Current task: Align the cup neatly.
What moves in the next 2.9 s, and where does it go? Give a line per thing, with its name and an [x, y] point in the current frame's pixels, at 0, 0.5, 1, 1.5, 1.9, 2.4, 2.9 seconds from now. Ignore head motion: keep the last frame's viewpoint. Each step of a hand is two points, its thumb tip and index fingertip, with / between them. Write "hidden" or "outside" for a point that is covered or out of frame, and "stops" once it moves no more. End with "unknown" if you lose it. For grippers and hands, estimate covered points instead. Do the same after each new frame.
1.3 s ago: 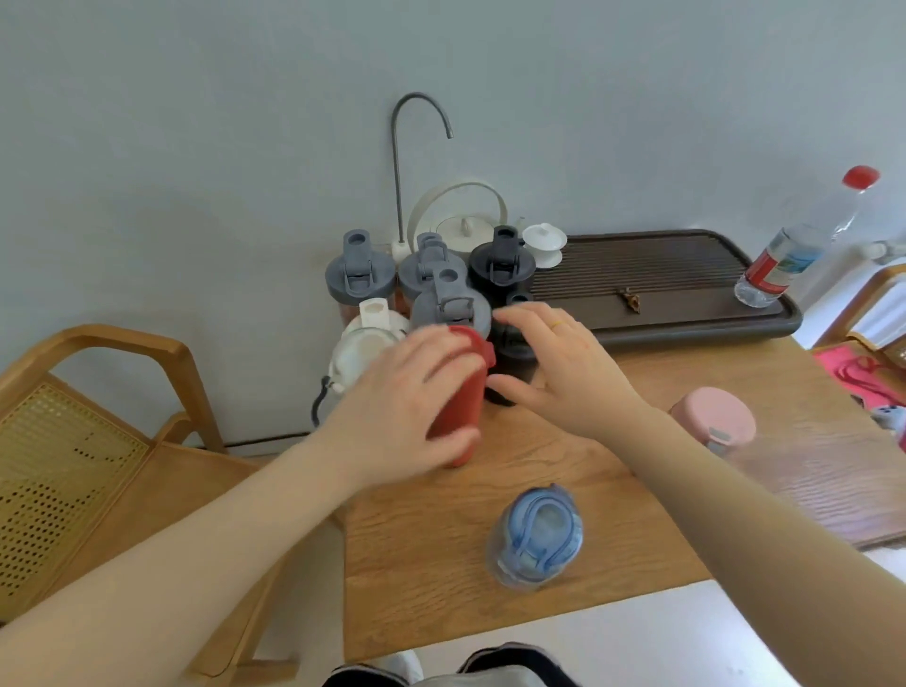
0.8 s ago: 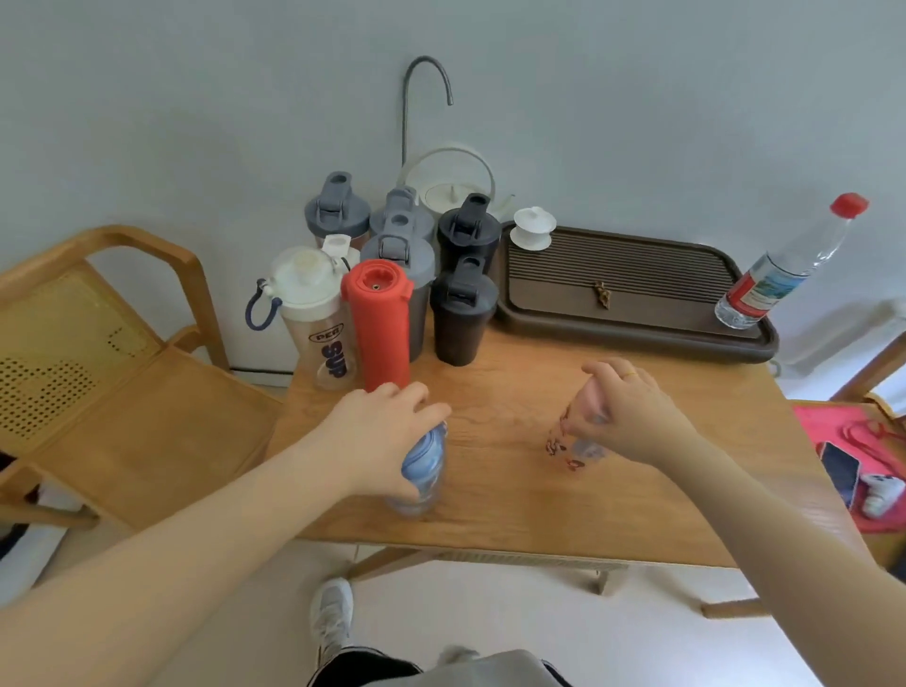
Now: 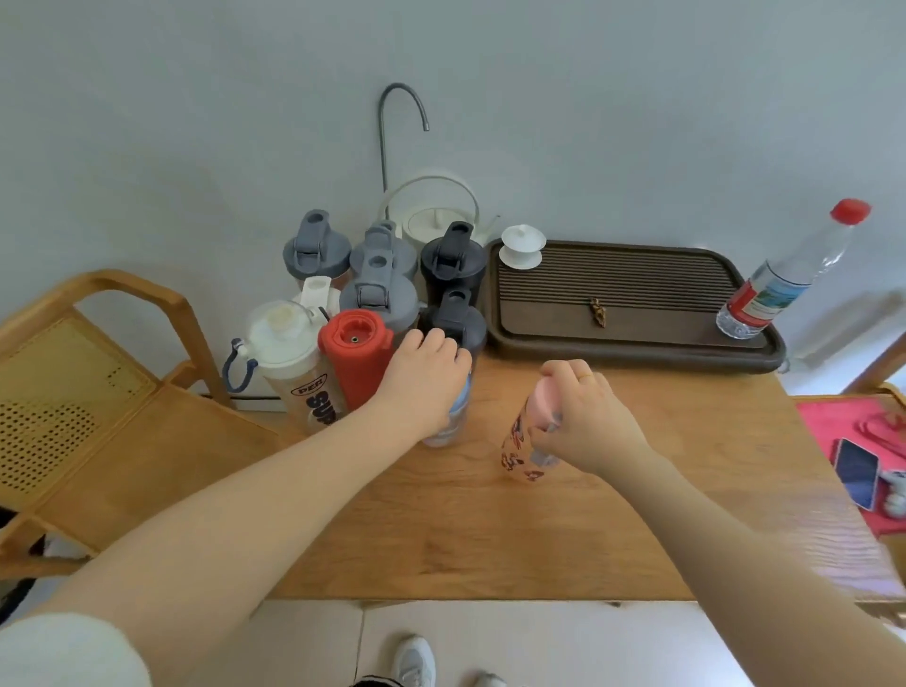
red thermos bottle: [360, 360] [360, 360] [360, 360] [360, 360] [381, 381] stops
clear bottle with blue lid: [450, 408] [445, 407] [457, 389] [444, 387] [427, 391] [441, 392] [456, 373]
patterned bottle with pink lid: [534, 431] [505, 365] [508, 351] [520, 344] stops
left hand: [450, 395]/[460, 342] [426, 418]/[436, 359] [423, 401]/[448, 359] [442, 388]/[440, 332] [392, 370]/[367, 288] [397, 353]/[363, 290] [319, 388]/[239, 333]
right hand: [533, 423]/[538, 361] [501, 368]/[510, 309] [507, 352]/[513, 298] [459, 366]/[467, 325] [412, 395]/[439, 331] [434, 395]/[452, 333] [329, 389]/[389, 327]

